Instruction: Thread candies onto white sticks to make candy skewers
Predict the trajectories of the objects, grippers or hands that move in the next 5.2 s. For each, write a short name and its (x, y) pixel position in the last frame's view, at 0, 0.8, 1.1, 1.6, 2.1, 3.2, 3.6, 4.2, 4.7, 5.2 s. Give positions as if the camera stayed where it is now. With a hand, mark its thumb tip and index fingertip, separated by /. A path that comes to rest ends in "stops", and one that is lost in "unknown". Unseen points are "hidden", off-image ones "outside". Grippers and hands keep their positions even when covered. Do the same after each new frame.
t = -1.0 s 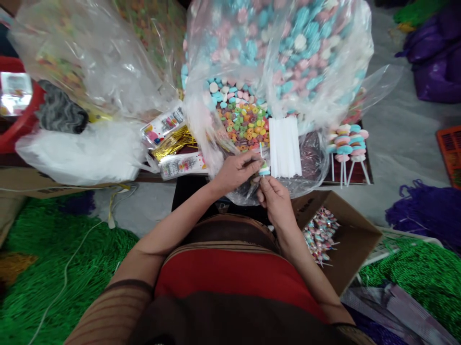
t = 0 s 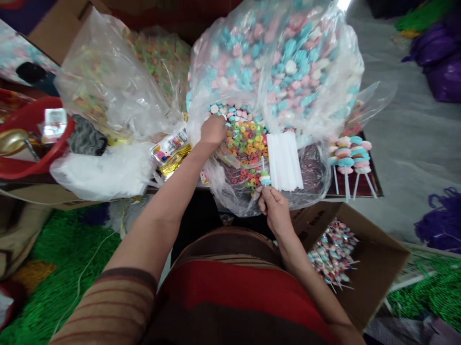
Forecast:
white stick with candies: (265, 177) (264, 177) (278, 159) (267, 160) (266, 162) (263, 164) (267, 164) (256, 165) (256, 166) (260, 175)
green gummy ring: (264, 173) (264, 174) (278, 152) (267, 153) (266, 154) (262, 157) (268, 157) (256, 161) (256, 161) (259, 169)
white and blue marshmallow pair: hidden hidden (248, 146) (254, 174) (254, 177) (254, 179) (254, 180) (250, 178) (249, 179) (239, 173)
left hand: (223, 127)/(226, 127) (222, 122)/(225, 119) (246, 149)/(239, 146) (255, 180)/(249, 176) (251, 179)/(247, 177) (252, 179)/(248, 176) (252, 180)/(241, 174) (249, 179)/(240, 172) (251, 186)/(252, 176) (241, 173)/(237, 168)
right hand: (264, 186)/(257, 192) (263, 188)/(255, 193) (268, 170)/(263, 172) (257, 171)/(258, 179) (256, 173)/(263, 181) (251, 177)/(256, 180) (254, 176)/(260, 181) (248, 182)/(252, 182) (247, 179)/(252, 185) (259, 189)/(251, 188)

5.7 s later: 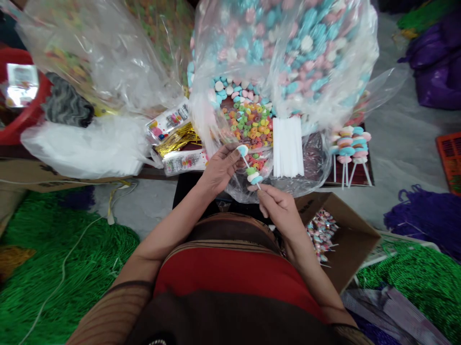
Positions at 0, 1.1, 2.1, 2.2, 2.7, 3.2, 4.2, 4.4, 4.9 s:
white stick with candies: (254, 175) (253, 174) (251, 173) (257, 170) (272, 166) (272, 165) (254, 166) stops
green gummy ring: (251, 172) (251, 169) hidden hidden (272, 163) (272, 163) (254, 164) stops
white and blue marshmallow pair: (243, 150) (247, 156) (252, 165) (257, 160) (272, 157) (272, 157) (254, 158) stops
orange gummy ring: hidden hidden hidden hidden hidden hidden (250, 142) (248, 146) (254, 151)
left hand: (242, 148)/(238, 146) (247, 158)/(246, 157) (255, 156)/(262, 171) (254, 153)/(266, 164) (237, 133)/(235, 137) (245, 141)/(242, 141) (252, 144)/(252, 143) (246, 145)/(249, 144) (257, 146)/(248, 154)
right hand: (256, 190)/(244, 190) (255, 188)/(242, 185) (249, 180)/(246, 191) (254, 178)/(249, 187) (267, 175)/(259, 182) (268, 175)/(260, 182) (253, 178)/(243, 180) (252, 178)/(244, 179) (253, 179)/(248, 181)

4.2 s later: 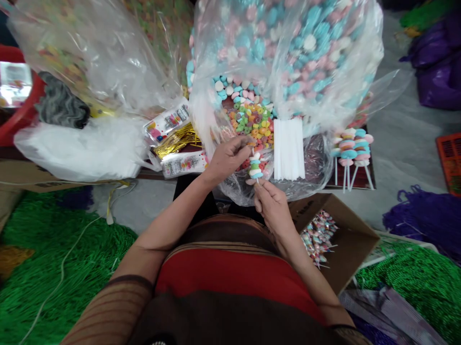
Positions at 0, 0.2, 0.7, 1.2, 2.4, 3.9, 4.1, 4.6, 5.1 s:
white stick with candies: (255, 169) (254, 168) (257, 168) (255, 168) (258, 172) (262, 165) (281, 141) (274, 143) (289, 144)
green gummy ring: (255, 167) (253, 167) (257, 167) (255, 167) hidden (263, 165) (281, 141) (285, 142) (289, 144)
white and blue marshmallow pair: (255, 161) (253, 160) (256, 161) (255, 162) hidden (262, 159) (283, 134) (288, 134) (294, 135)
orange gummy ring: (251, 145) (248, 149) (254, 154) (252, 156) hidden (260, 153) (284, 126) (290, 126) (297, 126)
pink and blue marshmallow pair: hidden hidden hidden hidden hidden hidden (256, 134) (260, 155) (261, 160)
left hand: (253, 146)/(253, 145) (247, 147)/(249, 146) (258, 149)/(249, 157) (243, 137)/(243, 139) (259, 160)/(263, 162) (231, 101)/(232, 105) (257, 130)/(253, 134) (262, 157)/(255, 160) (255, 163)/(256, 158)
right hand: (254, 182)/(243, 183) (252, 181)/(244, 182) (253, 182)/(248, 184) (255, 180)/(247, 183) (250, 181)/(251, 194) (263, 175)/(253, 186) (269, 154)/(261, 157) (263, 157)/(260, 167) (267, 162)/(274, 165)

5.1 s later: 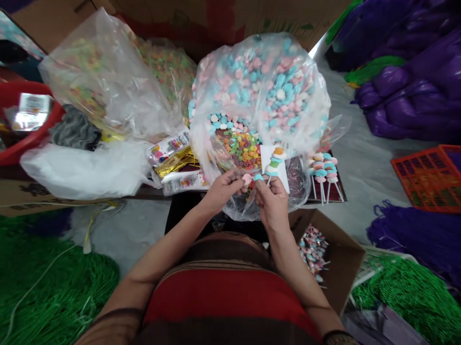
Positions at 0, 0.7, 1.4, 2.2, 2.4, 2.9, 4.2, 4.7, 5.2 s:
white stick with candies: (274, 165) (258, 167) (255, 168) (245, 189) (246, 190) (249, 190) (245, 187) (330, 158) (329, 163)
green gummy ring: (274, 165) (258, 167) (255, 167) (245, 189) (246, 190) (248, 190) (244, 186) hidden hidden
white and blue marshmallow pair: (277, 158) (258, 161) (256, 162) (243, 183) (243, 184) (246, 185) (242, 181) hidden hidden
orange gummy ring: (278, 151) (259, 155) (255, 156) (240, 179) (240, 180) (243, 180) hidden hidden hidden
pink and blue marshmallow pair: (252, 178) (247, 181) (246, 181) (235, 170) (234, 169) (240, 174) (240, 174) hidden hidden
left hand: (247, 181)/(248, 177) (249, 179)/(245, 179) (252, 185)/(251, 181) (238, 168)/(237, 168) (237, 166)/(237, 167) (240, 175)/(242, 173) (240, 173)/(242, 167) (237, 175)/(235, 159) (234, 176)/(237, 166)
right hand: (258, 179)/(263, 182) (253, 180)/(252, 187) (249, 178)/(249, 187) (247, 204)/(240, 206) (247, 205)/(242, 209) (254, 205)/(244, 207) (250, 194)/(243, 203) (332, 175)/(323, 174) (283, 170)/(282, 169)

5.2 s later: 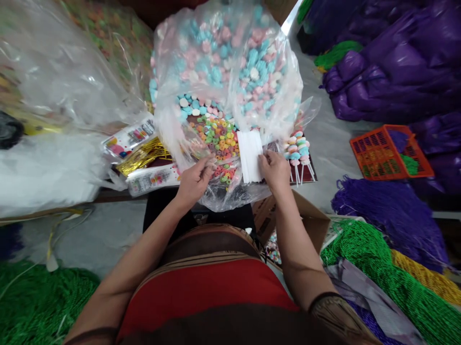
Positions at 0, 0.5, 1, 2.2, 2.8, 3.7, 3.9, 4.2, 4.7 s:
white stick: hidden (264, 143) (238, 163) (242, 199) (231, 194) (237, 180) (236, 179) (237, 180) (251, 165)
left hand: (211, 167)/(213, 156) (211, 168)/(214, 159) (216, 163)/(222, 157) (235, 188)/(235, 189) (226, 171)/(220, 172) (195, 115)/(196, 114) (197, 113)/(199, 113) (200, 114)/(205, 110) (224, 132)/(218, 131)
right hand: (261, 156)/(259, 155) (267, 149)/(262, 159) (239, 174)/(235, 180) (245, 170)/(241, 178) (224, 185)/(218, 182) (238, 187)/(231, 187) (237, 186)/(229, 186) (238, 187)/(230, 188) (244, 169)/(238, 164)

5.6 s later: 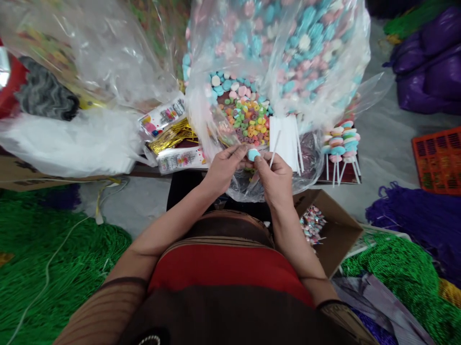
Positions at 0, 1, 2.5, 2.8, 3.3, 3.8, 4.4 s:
white stick: (274, 153) (251, 169) (279, 162) (280, 161) (270, 161) (253, 160) (256, 162)
blue and white marshmallow pair: (253, 154) (243, 146) (279, 164) (280, 164) (270, 164) (256, 166) (258, 166)
green gummy ring: hidden hidden hidden hidden (244, 125) (244, 135) (250, 145)
left hand: (253, 145)/(253, 150) (243, 145)/(239, 141) (258, 126)/(254, 126) (256, 128)/(255, 125) (245, 132)/(246, 126) (250, 131)/(242, 133) (253, 143)/(248, 144)
right hand: (254, 155)/(252, 158) (248, 180)/(238, 176) (281, 166)/(272, 176) (282, 168)/(273, 178) (274, 169)/(263, 178) (258, 172)/(250, 178) (259, 171)/(250, 177)

